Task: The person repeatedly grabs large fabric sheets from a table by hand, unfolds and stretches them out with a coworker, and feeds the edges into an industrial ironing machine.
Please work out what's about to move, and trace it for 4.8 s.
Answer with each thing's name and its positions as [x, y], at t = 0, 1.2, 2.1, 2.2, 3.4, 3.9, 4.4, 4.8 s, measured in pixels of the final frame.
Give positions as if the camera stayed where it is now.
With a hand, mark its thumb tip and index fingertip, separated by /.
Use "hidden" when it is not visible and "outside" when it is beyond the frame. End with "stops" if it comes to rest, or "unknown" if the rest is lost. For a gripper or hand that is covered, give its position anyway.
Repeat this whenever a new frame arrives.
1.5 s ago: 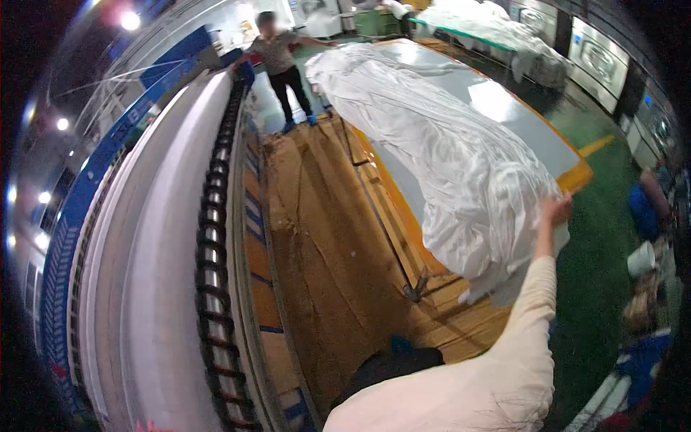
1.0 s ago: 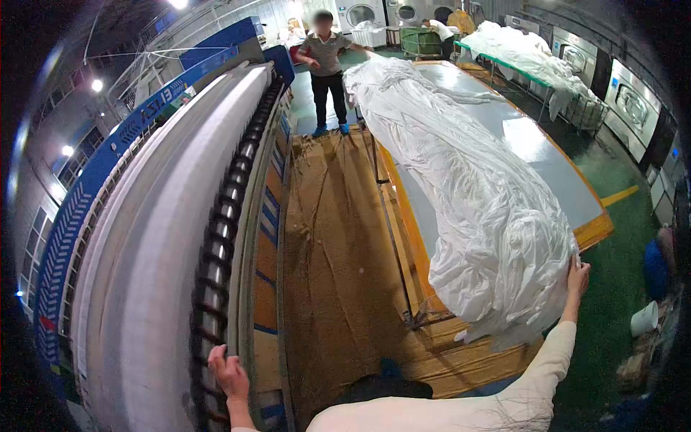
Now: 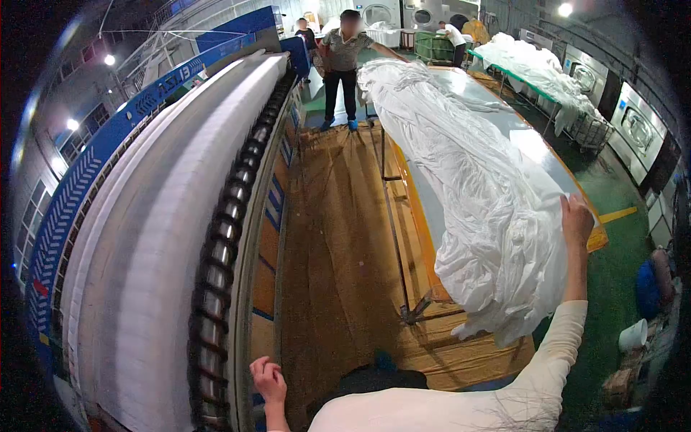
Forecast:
white fabric sheet: [502, 173] [322, 170] [304, 176] [305, 182] [319, 192] [318, 197] [317, 202] [308, 219]
left hand: [275, 372]/[277, 370] [302, 212]/[304, 213] [286, 220]/[298, 218] [278, 217]/[289, 215] [244, 255]/[249, 260] [229, 252]/[240, 256] [220, 255]/[227, 258] [200, 276]/[214, 282]
right hand: [563, 201]/[569, 209] [341, 220]/[336, 235] [330, 246]/[337, 238] [337, 254]/[339, 250] [384, 235]/[376, 240] [389, 238]/[378, 241] [401, 246]/[390, 246] [406, 272]/[400, 274]

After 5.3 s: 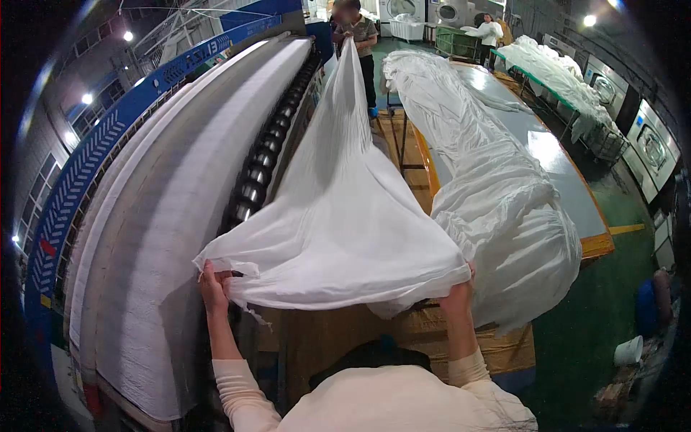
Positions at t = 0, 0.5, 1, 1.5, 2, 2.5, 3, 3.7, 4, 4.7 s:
white fabric sheet: [340, 211] [323, 208] [330, 210] [367, 220] [375, 213] [372, 225] [391, 231] [370, 226] [332, 230] [234, 225]
left hand: [205, 262]/[217, 258] [235, 217]/[250, 215] [258, 237]/[266, 227] [330, 294]/[335, 289] [366, 287]/[377, 288] [282, 286]/[274, 298] [357, 277]/[365, 289] [313, 296]/[325, 302] [266, 289]/[257, 295] [102, 316]/[101, 322]
right hand: [458, 261]/[457, 260] [373, 300]/[397, 273] [374, 242]/[376, 229] [397, 223]/[393, 204] [417, 215]/[410, 204] [433, 276]/[433, 268] [446, 252]/[445, 238] [457, 285]/[457, 276] [390, 331]/[385, 326] [256, 379]/[254, 365]

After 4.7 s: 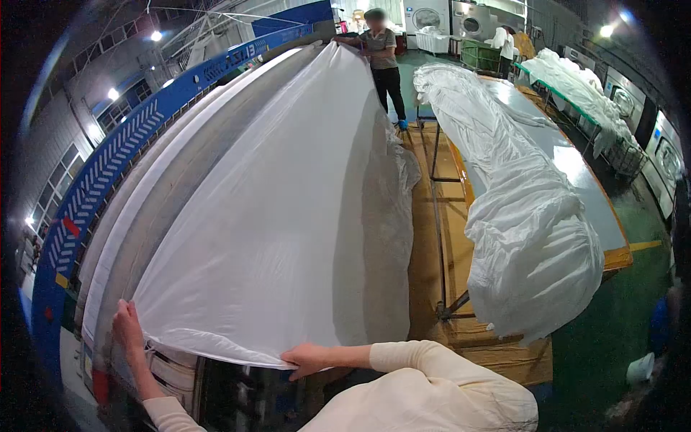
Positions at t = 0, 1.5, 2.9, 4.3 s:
white fabric sheet: [297, 216] [251, 168] stops
white fabric sheet: hidden [529, 210] [534, 211] [517, 185]
left hand: [130, 301]/[127, 308] [477, 292]/[462, 256] [361, 303]/[363, 306] [523, 176]/[482, 155]
right hand: [294, 377]/[292, 363] [410, 282]/[408, 268] [585, 256]/[581, 260] [525, 235]/[529, 228]

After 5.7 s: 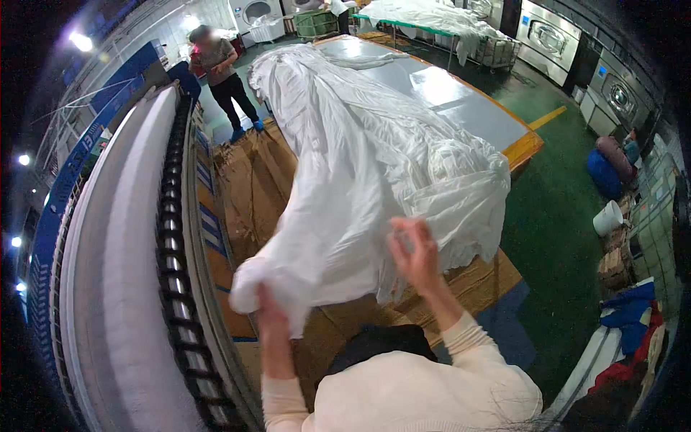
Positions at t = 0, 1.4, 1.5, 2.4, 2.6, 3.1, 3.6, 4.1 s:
white fabric sheet: [335, 194] [285, 221] [278, 219] [272, 231] [277, 233] stops
left hand: [263, 285]/[268, 278] [252, 362]/[249, 358] [249, 364]/[245, 358] [278, 354]/[274, 353] [287, 352]/[283, 351] [291, 353]/[286, 353] [293, 355]/[287, 355] [296, 355]/[290, 355]
right hand: [397, 238]/[398, 222] [323, 253]/[330, 240] [285, 263]/[293, 252] [307, 307]/[264, 327] outside outside outside outside

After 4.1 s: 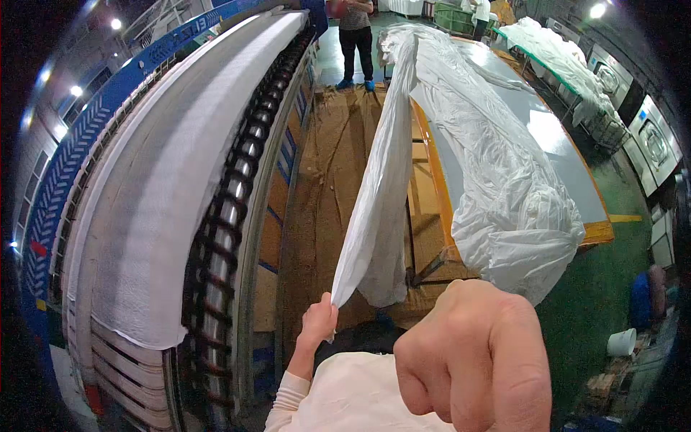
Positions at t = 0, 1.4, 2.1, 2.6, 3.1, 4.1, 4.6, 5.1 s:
white fabric sheet: [380, 189] [378, 188] [372, 188] [364, 194] [367, 203] [358, 208] [359, 208] [325, 210]
left hand: [334, 306]/[327, 304] [314, 298]/[307, 291] [322, 282]/[327, 274] [309, 334]/[304, 291] [301, 323]/[294, 288] [274, 309]/[273, 286] [264, 305]/[265, 285] [233, 298]/[229, 274]
right hand: [527, 422]/outside [604, 410]/outside [366, 321]/[374, 282] [351, 304]/[364, 280] [391, 304]/[396, 298] [394, 308]/[402, 307] [396, 307]/[404, 301] [377, 282]/[379, 274]

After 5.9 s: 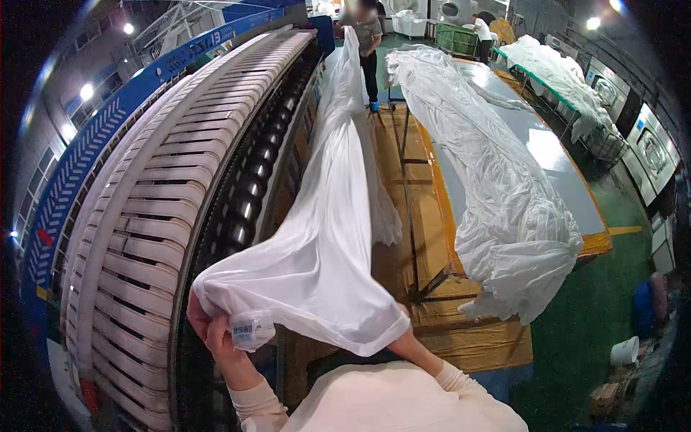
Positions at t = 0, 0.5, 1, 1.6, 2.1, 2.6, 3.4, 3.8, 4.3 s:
white fabric sheet: [335, 221] [353, 218] [346, 216] [354, 210] [348, 208] [241, 239] [372, 92] stops
left hand: [218, 315]/[196, 284] [208, 298]/[192, 278] [197, 289]/[194, 275] [254, 293]/[257, 298] [273, 277]/[273, 273] [107, 373]/[112, 382] unknown
right hand: [381, 318]/[375, 298] [431, 269]/[406, 254] [397, 304]/[372, 301] [446, 279]/[442, 277] [367, 328]/[369, 319] [301, 383]/[294, 375] unknown

